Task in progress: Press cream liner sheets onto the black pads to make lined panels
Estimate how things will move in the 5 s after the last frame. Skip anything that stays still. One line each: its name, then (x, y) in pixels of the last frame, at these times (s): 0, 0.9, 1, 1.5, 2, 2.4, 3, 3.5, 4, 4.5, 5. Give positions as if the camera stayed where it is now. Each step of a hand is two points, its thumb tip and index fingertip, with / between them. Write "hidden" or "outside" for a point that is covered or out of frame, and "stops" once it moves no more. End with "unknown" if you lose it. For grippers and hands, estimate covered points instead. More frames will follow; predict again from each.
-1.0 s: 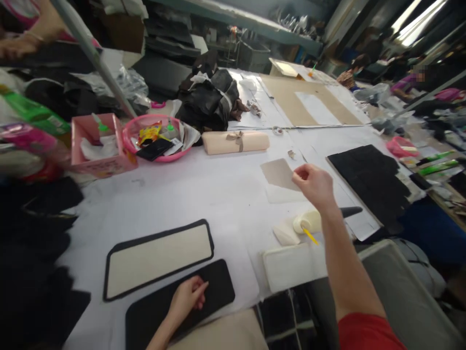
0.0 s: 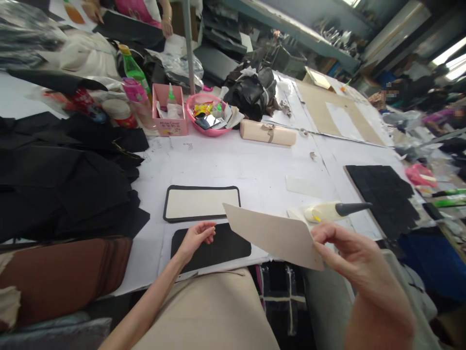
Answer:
cream liner sheet: (275, 235) (216, 247) (214, 248) (209, 248) (210, 248) stops
left hand: (216, 228)/(216, 226) (180, 253)/(175, 259) (178, 254)/(173, 260) (175, 255)/(169, 259) (177, 252)/(171, 257) stops
right hand: (313, 241)/(316, 247) (256, 237)/(258, 242) (254, 239)/(254, 244) (250, 239)/(248, 241) (248, 238)/(246, 240) stops

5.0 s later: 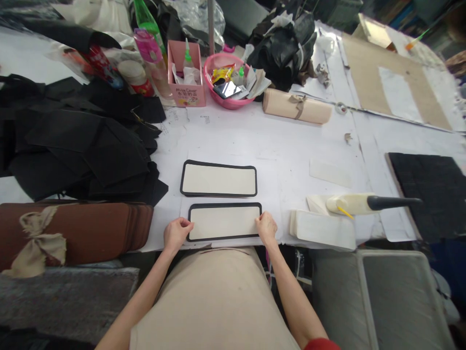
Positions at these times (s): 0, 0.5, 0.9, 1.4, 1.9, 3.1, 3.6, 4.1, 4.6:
left hand: (192, 223)/(189, 227) (192, 223)/(189, 227) (192, 223)/(188, 227) (192, 223)/(188, 227) (190, 224)/(187, 226) (207, 228)/(209, 209) (207, 226)/(207, 208) (203, 230)/(202, 213) (191, 225)/(187, 219)
right hand: (261, 219)/(260, 219) (261, 219)/(260, 220) (262, 220)/(260, 220) (261, 220)/(260, 220) (265, 219)/(263, 219) (246, 222)/(250, 206) (246, 220)/(249, 205) (217, 229)/(219, 212) (263, 229)/(262, 222)

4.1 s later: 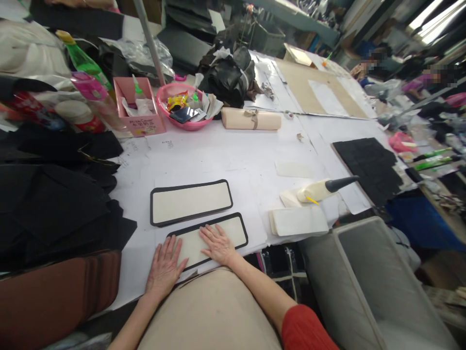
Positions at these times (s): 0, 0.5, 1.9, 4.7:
cream liner sheet: (207, 242) (207, 243) (193, 199) (185, 197)
black rounded pad: (207, 242) (207, 242) (194, 199) (188, 198)
left hand: (186, 257)/(181, 239) (170, 256)/(165, 250) (154, 203)/(151, 206) (191, 182)/(189, 178)
right hand: (201, 250)/(198, 232) (246, 237)/(245, 230) (231, 198)/(232, 193) unknown

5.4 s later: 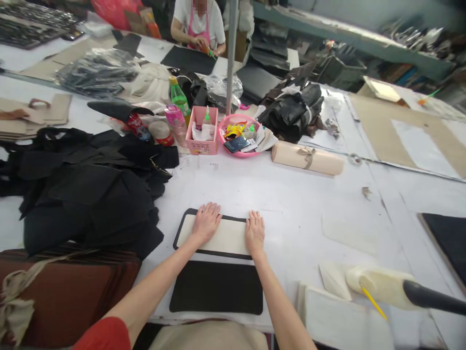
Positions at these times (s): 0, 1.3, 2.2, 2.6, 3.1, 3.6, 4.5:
cream liner sheet: (351, 234) (349, 236) (350, 246) (328, 279) (318, 318) outside outside
left hand: (221, 214)/(221, 206) (237, 226)/(234, 210) (241, 241)/(243, 222) (245, 261)/(247, 234) (241, 263)/(243, 235) (230, 286)/(231, 276) (220, 294)/(219, 296)
right hand: (249, 221)/(249, 213) (325, 227)/(324, 228) (374, 265)/(375, 268) (377, 321)/(376, 321) outside outside outside

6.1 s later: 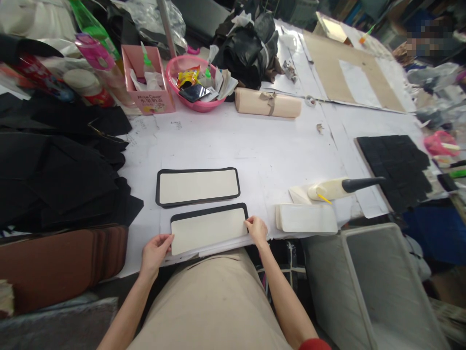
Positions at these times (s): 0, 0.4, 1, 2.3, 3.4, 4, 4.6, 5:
left hand: (176, 235)/(172, 239) (175, 234)/(171, 237) (176, 231)/(172, 235) (175, 230)/(172, 234) (175, 231)/(173, 235) (179, 230)/(179, 226) (203, 234)/(203, 215) (201, 235)/(199, 217)
right hand: (246, 222)/(246, 223) (248, 220)/(247, 221) (248, 219)/(247, 220) (248, 218)/(247, 219) (248, 217)/(248, 219) (242, 214)/(243, 210) (222, 227)/(225, 209) (229, 225)/(233, 208)

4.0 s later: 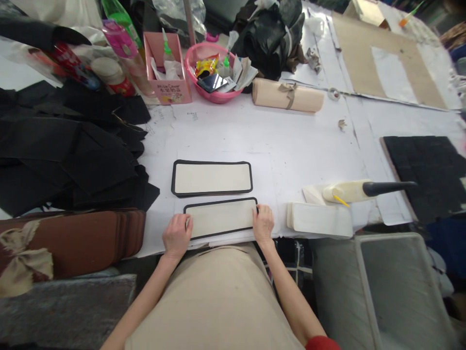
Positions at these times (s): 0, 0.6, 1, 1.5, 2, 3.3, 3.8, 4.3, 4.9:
cream liner sheet: (221, 218) (221, 217) (222, 218) (222, 217) (221, 218) (222, 218) (220, 219) (215, 198) (213, 177)
black rounded pad: (221, 218) (221, 218) (221, 218) (221, 218) (221, 218) (221, 218) (220, 220) (215, 198) (213, 176)
left hand: (191, 219)/(191, 216) (214, 226)/(214, 208) (211, 227)/(210, 208) (218, 228)/(221, 212) (222, 238)/(225, 216) (191, 225)/(186, 214) (188, 221)/(186, 218) (176, 201)/(172, 197) (176, 177)/(172, 175)
right hand: (252, 210)/(254, 206) (232, 221)/(236, 203) (239, 219)/(244, 203) (232, 223)/(232, 207) (227, 230)/(225, 213) (220, 234)/(218, 216) (256, 217)/(257, 212) (257, 199)/(258, 194) (251, 177)/(252, 174)

